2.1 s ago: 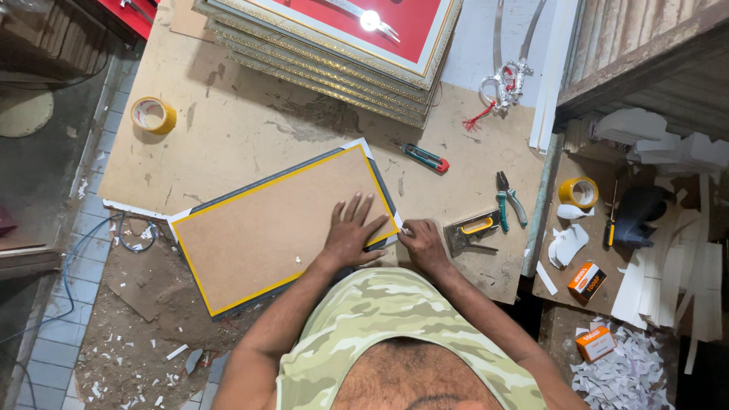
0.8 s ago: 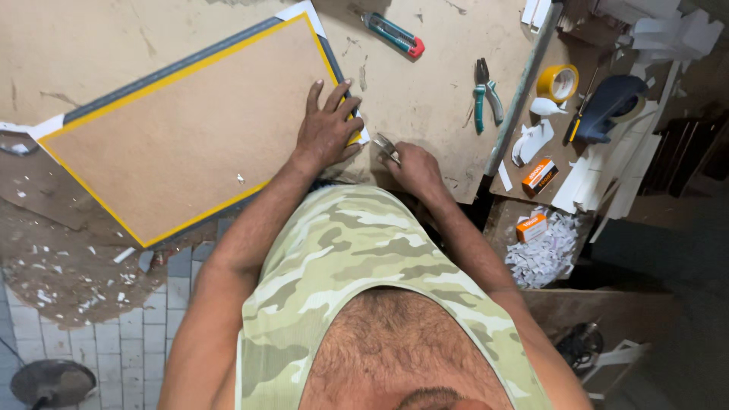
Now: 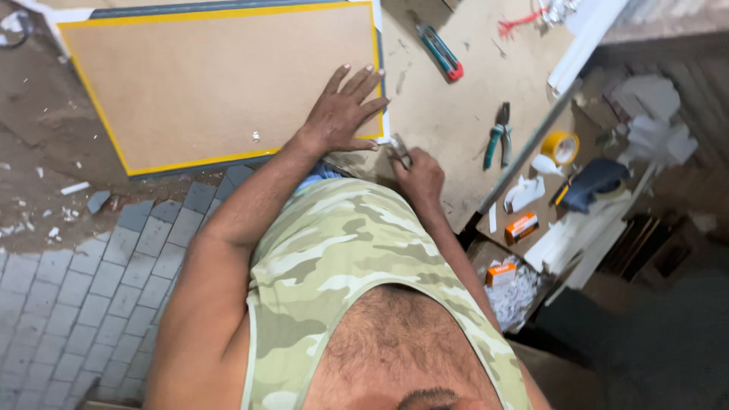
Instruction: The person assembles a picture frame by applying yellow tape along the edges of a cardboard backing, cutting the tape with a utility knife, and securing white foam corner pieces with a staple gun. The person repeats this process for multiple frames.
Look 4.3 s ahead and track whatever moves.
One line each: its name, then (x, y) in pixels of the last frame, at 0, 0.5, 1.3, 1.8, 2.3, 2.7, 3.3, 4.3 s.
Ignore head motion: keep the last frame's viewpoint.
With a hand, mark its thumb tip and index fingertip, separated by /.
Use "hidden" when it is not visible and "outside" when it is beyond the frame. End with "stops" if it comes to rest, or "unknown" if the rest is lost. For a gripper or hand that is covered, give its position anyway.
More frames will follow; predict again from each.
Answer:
picture frame with yellow-taped backing and white corners: (222, 85) (253, 83) (264, 115) (268, 93) (273, 56) (315, 65) (320, 87) (239, 105)
metal staple gun with yellow grip: (401, 151) (441, 166) stops
white foam corner piece: (524, 194) (524, 194) (524, 194) (514, 192) (533, 114) (491, 69) (548, 164) (339, 204)
left hand: (369, 136)/(370, 96) (120, 76)/(86, 66) (252, 168)/(233, 138) unknown
right hand: (390, 156)/(409, 159) (369, 166)/(379, 135) (456, 141)/(481, 126) (503, 201)/(507, 198) (544, 126)/(562, 119) (442, 57)/(491, 41) (440, 88)/(486, 78) (361, 193)/(358, 192)

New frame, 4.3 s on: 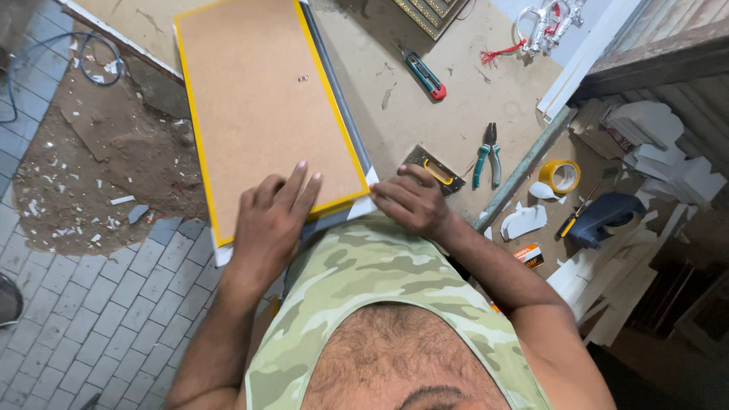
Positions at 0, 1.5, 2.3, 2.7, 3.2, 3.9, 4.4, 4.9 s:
picture frame with yellow-taped backing and white corners: (271, 120) (288, 131) (297, 130) (342, 107) (357, 232) (358, 372) (295, 362) (253, 381)
metal staple gun with yellow grip: (435, 171) (383, 166) (409, 168) (431, 211) (463, 273) stops
white foam corner piece: (363, 205) (362, 147) (358, 160) (387, 200) (423, 352) hidden hidden hidden
left hand: (290, 224)/(310, 182) (369, 167)/(364, 154) (295, 153)/(248, 141) (307, 167)/(307, 159) (320, 295)/(330, 281) outside/(354, 403) (295, 368)/(296, 382) (240, 382)/(253, 395)
right hand: (381, 199)/(379, 198) (377, 176)/(397, 179) (399, 176)/(418, 161) (412, 147)/(412, 144) (435, 219)/(426, 218) (351, 340)/(360, 337) (401, 296)/(400, 286) (464, 270)/(475, 258)

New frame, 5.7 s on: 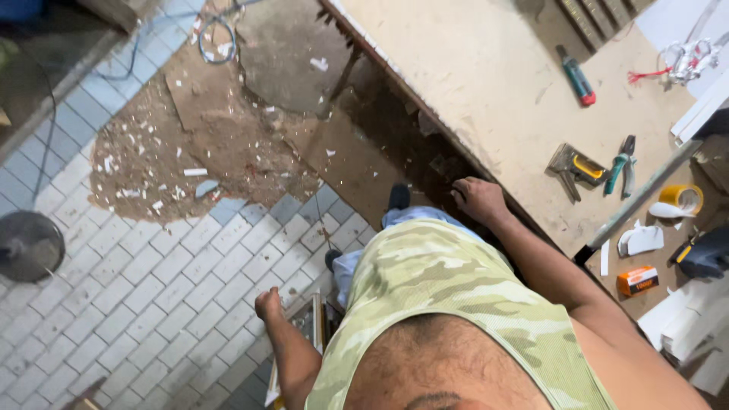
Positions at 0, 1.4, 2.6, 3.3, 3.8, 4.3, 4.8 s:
gold picture frame with dagger on red: outside outside outside outside (528, 1) (408, 35) (410, 55)
yellow tape roll: hidden outside (395, 39) (445, 75) (410, 134) (395, 183) (373, 199)
left hand: (275, 273)/(270, 282) outside (376, 59)/(378, 61) (430, 87)/(428, 84) (397, 131)/(395, 127) (377, 175)/(377, 173) (355, 185)/(355, 183)
right hand: (455, 195)/(457, 187) (456, 107)/(467, 96) outside (660, 21)/(728, 34) (537, 86)/(580, 74) (385, 125)/(378, 94) (406, 148)/(420, 106)

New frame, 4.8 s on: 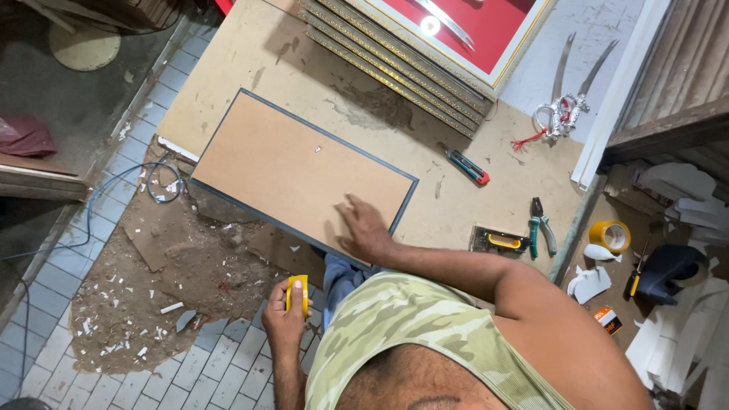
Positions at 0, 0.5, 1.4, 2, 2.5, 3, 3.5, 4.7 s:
gold picture frame with dagger on red: (305, 177) (278, 189) (305, 229) stops
yellow tape roll: (296, 296) (321, 278) (322, 324) (329, 307) (326, 304) (326, 306) (331, 297) (324, 282)
teal and red utility knife: (467, 166) (467, 166) (467, 166) (467, 166) (467, 166) (467, 166) (467, 166) (310, 286)
left hand: (297, 285)/(300, 283) (326, 269)/(322, 266) (334, 313)/(330, 308) (336, 291)/(335, 295) (334, 289)/(333, 294) (333, 289)/(332, 293) (337, 286)/(335, 286) (325, 274)/(324, 275)
right hand: (340, 240)/(339, 205) (369, 246)/(383, 221) (390, 220)/(395, 219) (394, 210)/(397, 210) (395, 213)/(400, 212) (394, 212)/(400, 212) (352, 306)/(337, 275) (338, 289)/(331, 267)

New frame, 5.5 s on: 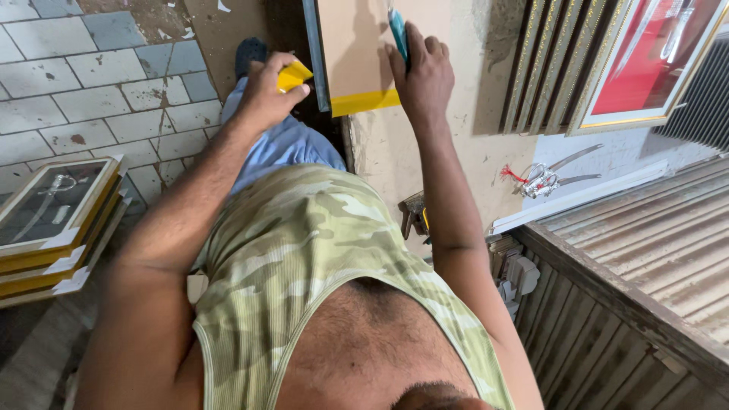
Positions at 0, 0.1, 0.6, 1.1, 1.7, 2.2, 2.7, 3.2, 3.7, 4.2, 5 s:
gold picture frame with dagger on red: (364, 51) (364, 51) (364, 51) (364, 51) (366, 30) (351, 21) (436, 87) stops
yellow tape roll: (292, 76) (284, 61) (327, 36) (323, 47) (310, 56) (332, 79) (381, 95) (394, 123) outside outside outside
teal and red utility knife: (399, 34) (400, 8) (458, 124) stops
left hand: (306, 86)/(293, 60) (306, 74)/(287, 44) (352, 97)/(354, 53) (331, 84)/(345, 68) (314, 98)/(334, 75) (338, 121)/(356, 86) (383, 112)/(401, 91) (395, 142)/(428, 120) outside outside outside
right hand: (389, 44)/(412, 20) (383, 34)/outside (368, 86)/(354, 63) (418, 85)/(426, 59) (429, 75)/(441, 57) (336, 121)/(345, 142) (387, 113)/(404, 99) (399, 136)/(397, 138) (382, 187)/(380, 188) (386, 182)/(384, 183) (387, 182)/(383, 182)

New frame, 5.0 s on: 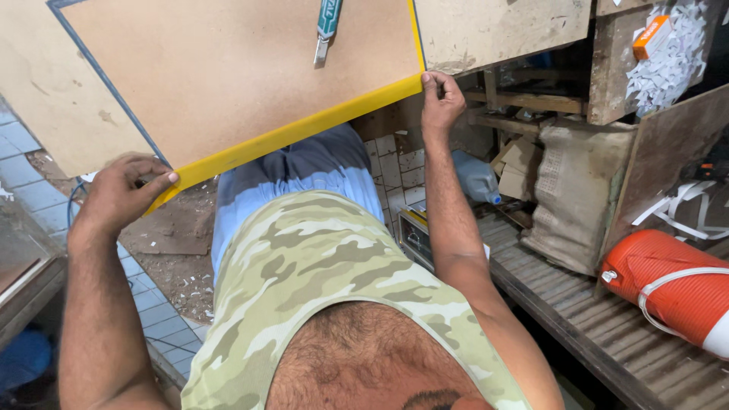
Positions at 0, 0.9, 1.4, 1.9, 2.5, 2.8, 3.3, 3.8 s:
yellow tape roll: (157, 191) (161, 183) (166, 178) (164, 173) (172, 175) (184, 181) (189, 176) (181, 180)
teal and red utility knife: (328, 20) (328, 20) (328, 20) (328, 20) (240, 130) (200, 181) (190, 200) (175, 84)
left hand: (175, 178)/(166, 173) (176, 169)/(167, 167) (187, 165)/(178, 160) (188, 163)/(180, 157) (192, 164)/(182, 162) (193, 169)/(189, 163) (194, 166)/(192, 163) (189, 176)/(178, 163)
right hand: (428, 73)/(429, 75) (430, 66)/(432, 71) (341, 93)/(343, 67) (300, 154)/(301, 105) unknown

